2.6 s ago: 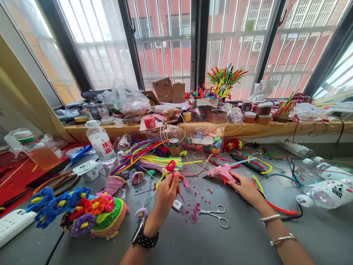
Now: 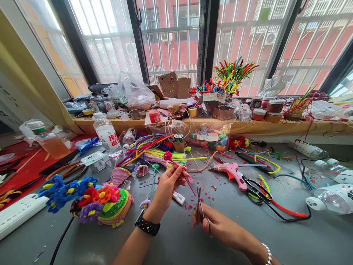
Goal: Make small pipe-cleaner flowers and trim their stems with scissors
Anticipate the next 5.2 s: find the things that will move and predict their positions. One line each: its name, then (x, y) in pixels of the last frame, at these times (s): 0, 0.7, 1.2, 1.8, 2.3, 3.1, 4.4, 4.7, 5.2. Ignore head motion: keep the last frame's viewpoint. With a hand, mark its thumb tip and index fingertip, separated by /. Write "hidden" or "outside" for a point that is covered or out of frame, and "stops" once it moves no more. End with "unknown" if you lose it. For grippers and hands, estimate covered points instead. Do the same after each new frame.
small silver scissors: (200, 207) (197, 218) (198, 219) (198, 221) (198, 221) (198, 221) (196, 217) (195, 209) (208, 207)
magenta pipe-cleaner flower with stem: (171, 160) (174, 160) (175, 160) (175, 159) (178, 160) (178, 161) (177, 160) (171, 159) (174, 157)
left hand: (183, 168)/(185, 169) (185, 169)/(188, 171) (185, 169)/(188, 171) (185, 170)/(188, 172) (188, 171)/(190, 174) (188, 171)/(191, 174) (187, 170)/(189, 173) (183, 168)/(185, 169) (182, 169)/(186, 171)
right hand: (202, 223)/(195, 229) (194, 239)/(198, 234) (193, 238)/(200, 231) (197, 246)/(200, 236) (197, 243)/(200, 239) (197, 241)/(199, 239) (196, 236)/(200, 240) (196, 222)/(203, 233) (208, 219)/(209, 230)

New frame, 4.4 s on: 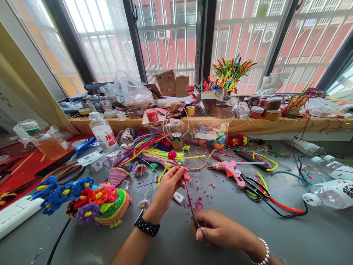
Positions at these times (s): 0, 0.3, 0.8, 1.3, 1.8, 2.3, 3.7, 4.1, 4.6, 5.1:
small silver scissors: (194, 216) (193, 208) (206, 205) (199, 214) (198, 213) (197, 212) (197, 209) (197, 205) (198, 209) (196, 208)
magenta pipe-cleaner flower with stem: (175, 159) (169, 158) (172, 156) (183, 159) (185, 159) (182, 158) (177, 158) (173, 157) (181, 158) (182, 159)
left hand: (185, 169)/(187, 172) (181, 167)/(183, 168) (180, 168)/(184, 170) (188, 172)/(192, 176) (190, 173)/(193, 177) (188, 171)/(191, 175) (184, 169)/(186, 169) (181, 167)/(183, 168) (186, 171)/(189, 172) (188, 171)/(190, 174)
right hand: (194, 235)/(199, 238) (194, 221)/(202, 231) (206, 217)/(208, 228) (201, 231)/(200, 236) (205, 230)/(200, 244) (201, 230)/(200, 248) (198, 217)/(202, 239) (198, 211)/(202, 231) (201, 222)/(203, 237) (201, 222)/(201, 240)

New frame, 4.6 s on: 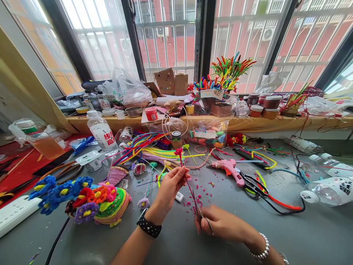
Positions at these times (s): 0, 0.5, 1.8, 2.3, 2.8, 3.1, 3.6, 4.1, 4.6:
small silver scissors: (197, 208) (196, 207) (197, 205) (196, 204) (195, 206) (195, 206) (195, 204) (198, 194) (222, 179)
magenta pipe-cleaner flower with stem: (180, 157) (181, 157) (183, 158) (180, 158) (181, 158) (181, 158) (179, 158) (175, 157) (209, 179)
left hand: (186, 169)/(189, 171) (187, 170)/(190, 172) (188, 170)/(191, 174) (186, 169)/(188, 171) (187, 170)/(189, 172) (188, 170)/(189, 172) (186, 169)/(187, 170) (183, 167)/(185, 168) (212, 198)/(210, 204)
right hand: (201, 220)/(203, 234) (201, 220)/(200, 238) (198, 218)/(204, 233) (194, 213)/(205, 227) (196, 214)/(200, 234) (196, 214)/(199, 233) (192, 213)/(202, 229) (197, 202)/(206, 219) (212, 183)/(209, 188)

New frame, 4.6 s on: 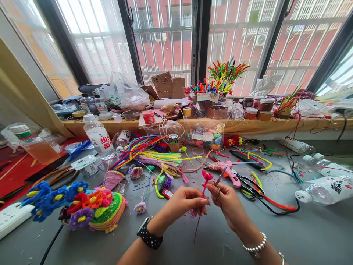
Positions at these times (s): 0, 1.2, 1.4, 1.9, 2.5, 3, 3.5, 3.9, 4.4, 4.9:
small silver scissors: (218, 181) (204, 196) (204, 195) (204, 195) (202, 191) (202, 192) (203, 191) (204, 192) (203, 190) (202, 190)
magenta pipe-cleaner flower with stem: (206, 182) (204, 173) (204, 172) (203, 173) (199, 170) (201, 171) (199, 169) (203, 173) (201, 171) (200, 171)
left hand: (208, 200)/(207, 207) (202, 194)/(200, 200) (202, 192)/(200, 199) (203, 194)/(201, 200) (201, 190)/(199, 196) (201, 191)/(199, 197) (200, 189)/(198, 195) (202, 193)/(200, 200) (202, 193)/(199, 197) (202, 191)/(199, 195)
right hand: (208, 185)/(205, 190) (206, 204)/(203, 214) (206, 202)/(202, 213) (204, 201)/(204, 214) (200, 199)/(206, 216) (202, 199)/(205, 217) (203, 198)/(206, 216) (204, 199)/(205, 216) (201, 198)/(205, 214) (198, 198)/(206, 215)

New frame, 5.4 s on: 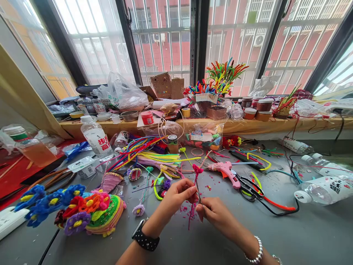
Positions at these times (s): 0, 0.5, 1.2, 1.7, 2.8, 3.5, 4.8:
left hand: (199, 188)/(195, 193) (196, 186)/(194, 193) (196, 185)/(193, 192) (193, 182)/(190, 189) (194, 184)/(192, 191) (197, 187)/(194, 193) (195, 186)/(191, 192)

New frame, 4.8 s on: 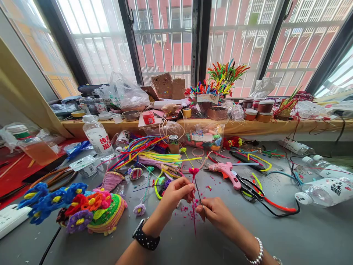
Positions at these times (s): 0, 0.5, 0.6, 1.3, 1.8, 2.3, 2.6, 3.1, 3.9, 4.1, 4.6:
left hand: (196, 185)/(192, 191) (198, 188)/(194, 193) (198, 188)/(194, 194) (196, 185)/(197, 190) (198, 188)/(198, 196) (199, 188)/(197, 192) (198, 186)/(196, 191) (196, 187)/(196, 195) stops
right hand: (193, 204)/(203, 222) (194, 205)/(201, 220) (194, 204)/(202, 219) (198, 202)/(204, 218) (199, 207)/(204, 221) (198, 202)/(206, 217) (199, 205)/(204, 219) (200, 207)/(203, 221) (200, 204)/(203, 219) (198, 202)/(205, 218) (198, 206)/(202, 218)

